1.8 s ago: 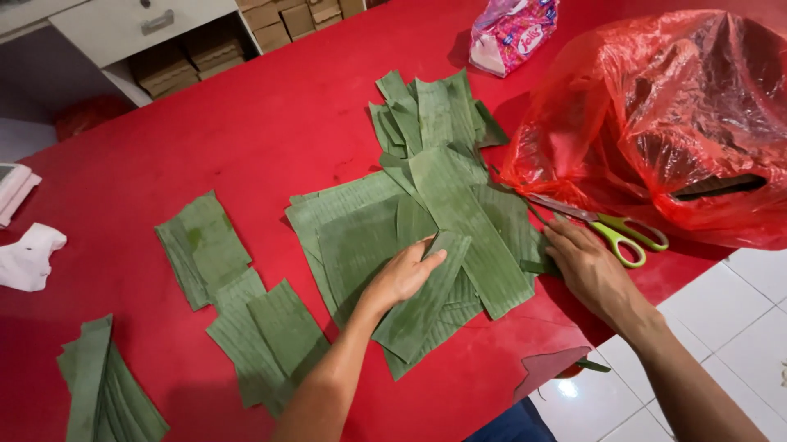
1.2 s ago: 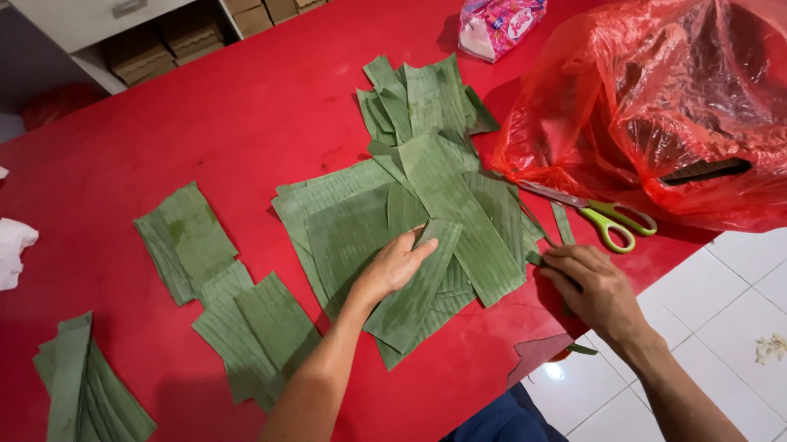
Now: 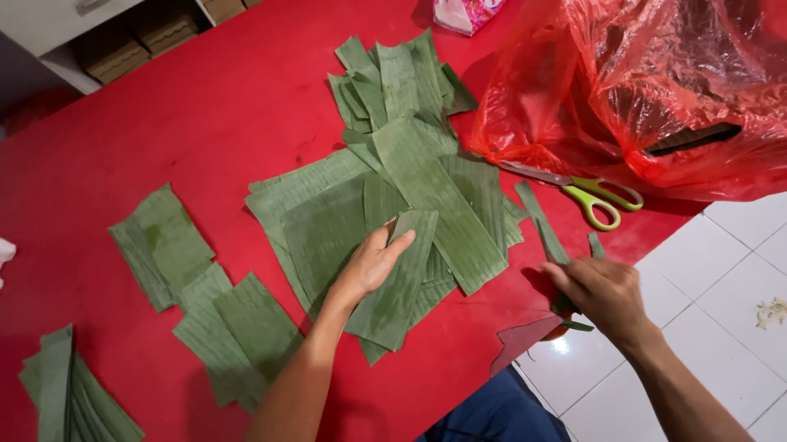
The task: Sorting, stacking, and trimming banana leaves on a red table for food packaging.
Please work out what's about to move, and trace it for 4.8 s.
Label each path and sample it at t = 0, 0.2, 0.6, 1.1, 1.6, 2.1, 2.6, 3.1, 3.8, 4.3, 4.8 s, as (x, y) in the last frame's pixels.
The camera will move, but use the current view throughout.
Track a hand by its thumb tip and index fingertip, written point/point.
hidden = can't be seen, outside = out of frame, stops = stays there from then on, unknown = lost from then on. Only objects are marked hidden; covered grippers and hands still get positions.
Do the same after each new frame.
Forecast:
thin banana leaf scraps: (556, 252) (604, 260) hidden hidden hidden hidden hidden hidden hidden hidden hidden
bunch of cut banana leaf pieces: (396, 282) (395, 277) (403, 260) (404, 256) (400, 273) (399, 274) (394, 279) (351, 240) (308, 294) stops
stack of cut banana leaf pieces: (237, 338) (237, 338) (237, 338) (237, 338) (237, 338) (237, 338) (237, 338) (237, 338) (264, 324) (207, 324) (81, 343)
left hand: (413, 235)/(417, 226) (410, 229)/(415, 214) (409, 222)/(414, 205) (410, 217)/(415, 202) (411, 227)/(414, 223) (410, 226)/(398, 223) (408, 231)/(418, 220) (327, 200)/(345, 195) (235, 311)/(214, 316) (209, 298)/(209, 284) (124, 320)/(79, 311)
right hand: (546, 268)/(574, 291) (659, 269)/(642, 299) (594, 289)/(601, 297) (605, 272)/(612, 282) (630, 274)/(625, 275) (470, 304)/(478, 308) (581, 212)/(576, 207) (365, 244)/(370, 197) (289, 324)/(274, 274) (250, 322)/(223, 253) (188, 315)/(203, 306)

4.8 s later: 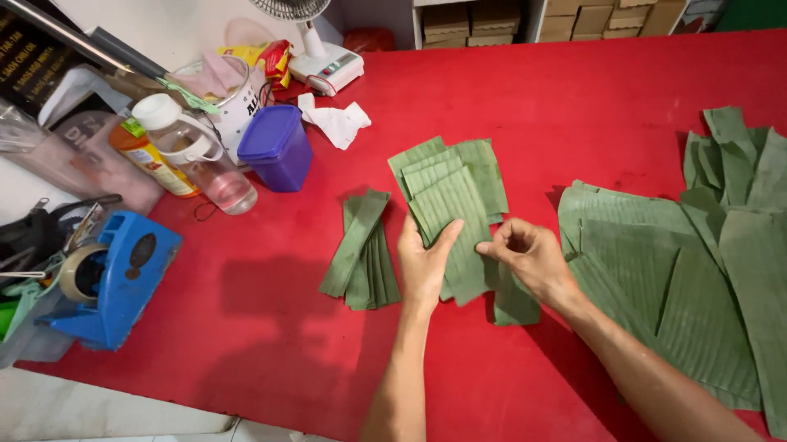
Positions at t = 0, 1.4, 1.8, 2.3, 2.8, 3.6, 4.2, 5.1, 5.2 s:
bunch of cut banana leaf pieces: (615, 307) (615, 307) (615, 307) (626, 329) (608, 293) (487, 245) (521, 268) (474, 228) (439, 228)
stack of cut banana leaf pieces: (449, 221) (475, 235) (491, 238) (522, 272) (542, 314) stops
left hand: (459, 223)/(431, 196) (447, 231)/(449, 224) (452, 230)/(452, 225) (498, 253)/(469, 236) (552, 261)/(518, 234) (486, 235)/(469, 218) (503, 246)/(500, 236) (448, 226)/(436, 215) (423, 215)/(410, 204)
right hand: (478, 249)/(491, 250) (525, 245)/(529, 257) (511, 245)/(517, 253) (584, 301)/(618, 261) (588, 255)/(602, 265) (517, 236)/(522, 232) (526, 232)/(543, 246) (513, 265)/(521, 283) (526, 263)/(536, 282)

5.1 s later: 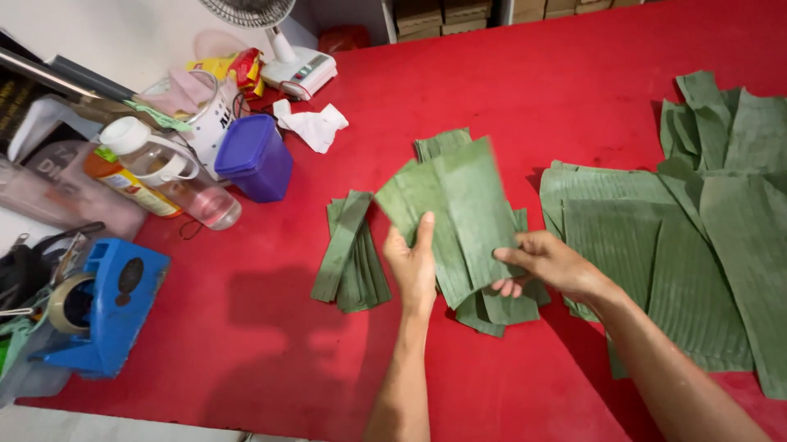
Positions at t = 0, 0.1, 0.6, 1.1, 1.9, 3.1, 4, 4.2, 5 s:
bunch of cut banana leaf pieces: (449, 221) (413, 225) (472, 257) (498, 289) (492, 272) (483, 244) (497, 272) (498, 289) hidden
stack of cut banana leaf pieces: (498, 304) (498, 304) (498, 304) (498, 304) (498, 304) (498, 304) (498, 304) (515, 256) (520, 241)
left hand: (428, 221)/(416, 212) (401, 213)/(389, 203) (470, 232)/(466, 221) (494, 274)/(493, 261) (492, 268)/(494, 256) (436, 225)/(444, 218) (476, 231)/(452, 222) (497, 259)/(451, 237) (519, 254)/(491, 230)
right hand: (496, 253)/(504, 270) (507, 250)/(519, 267) (515, 266)/(509, 265) (540, 265)/(498, 235) (517, 264)/(505, 253) (539, 231)/(536, 226) (530, 230)/(543, 259) (509, 278)/(533, 236) (517, 266)/(523, 226)

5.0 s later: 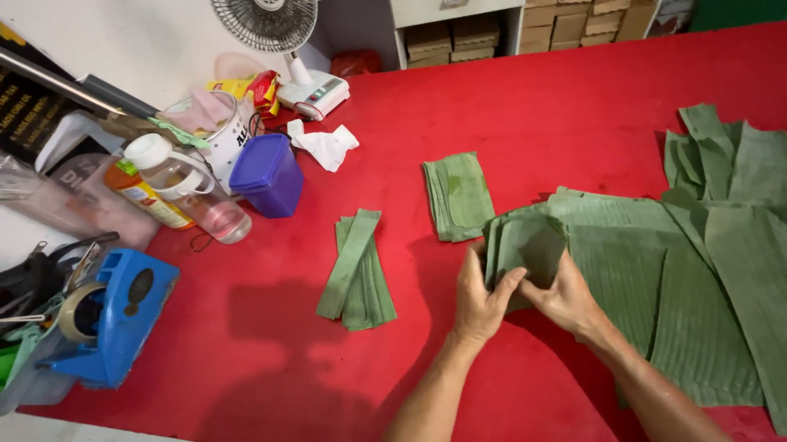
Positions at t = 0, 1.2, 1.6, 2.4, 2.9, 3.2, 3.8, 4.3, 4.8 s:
stack of cut banana leaf pieces: (523, 255) (558, 254) stops
stack of short banana leaf rectangles: (459, 196) (500, 250) (501, 287) (505, 258) (477, 245) (471, 264) (436, 263) (422, 264) (428, 267)
left hand: (521, 269)/(493, 245) (460, 276)/(451, 256) (458, 293)/(461, 280) (497, 273)/(478, 240) (473, 256)/(476, 253) (483, 259)/(486, 248) (454, 264)/(439, 258) (451, 264)/(425, 249) (455, 262)/(432, 250)
right hand: (519, 281)/(526, 242) (528, 247)/(564, 180) (524, 267)/(526, 225) (482, 298)/(479, 240) (468, 288)/(479, 252) (485, 275)/(495, 272) (543, 240)/(540, 242) (515, 255)/(520, 248) (460, 279)/(475, 276)

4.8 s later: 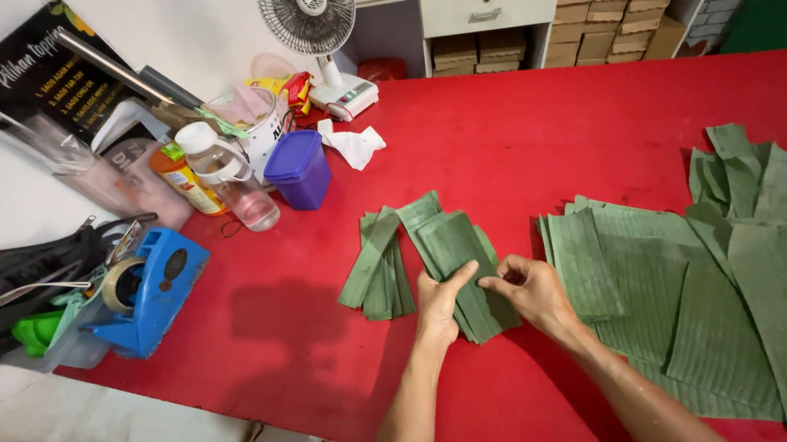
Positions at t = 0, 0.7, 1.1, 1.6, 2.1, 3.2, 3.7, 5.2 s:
stack of short banana leaf rectangles: (457, 266) (427, 259) (413, 262) (404, 258) (438, 265) (422, 264) (417, 264) (490, 268)
left hand: (480, 267)/(457, 254) (441, 244)/(413, 240) (430, 249)/(409, 246) (418, 247)/(402, 246) (433, 250)/(424, 263) (424, 254)/(408, 250) (422, 249)/(410, 246) (474, 260)/(437, 246)
right hand: (483, 286)/(498, 283) (460, 279)/(475, 284) (476, 265)/(492, 244) (497, 252)/(511, 238) (476, 266)/(485, 281) (486, 260)/(501, 238) (506, 250)/(524, 257) (503, 266)/(520, 230)

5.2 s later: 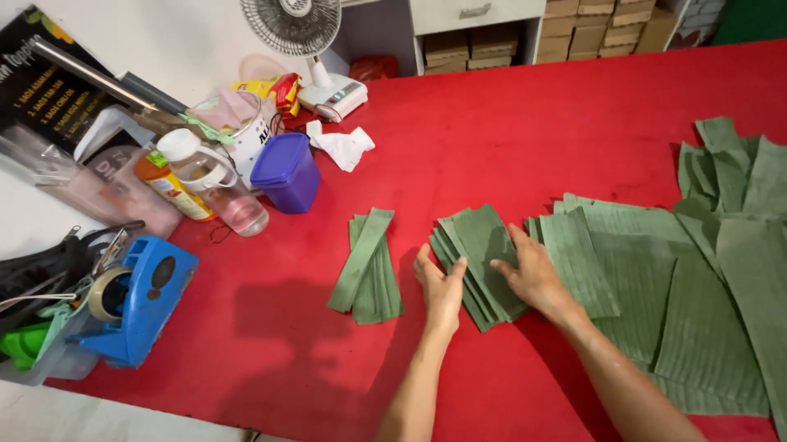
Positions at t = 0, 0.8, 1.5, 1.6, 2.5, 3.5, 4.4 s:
stack of short banana leaf rectangles: (480, 265) (483, 282) (484, 283) (479, 283) (484, 244) (475, 266) (494, 269)
left hand: (463, 258)/(426, 245) (477, 264)/(443, 249) (486, 257)/(451, 234) (479, 267)/(451, 239) (501, 265)/(484, 243) (481, 251)/(482, 246) (496, 259)/(501, 257)
right hand: (492, 263)/(508, 227) (480, 287)/(487, 235) (479, 281)/(494, 227) (477, 281)/(500, 226) (496, 277)/(490, 234) (500, 259)/(498, 261) (593, 253)/(604, 237)

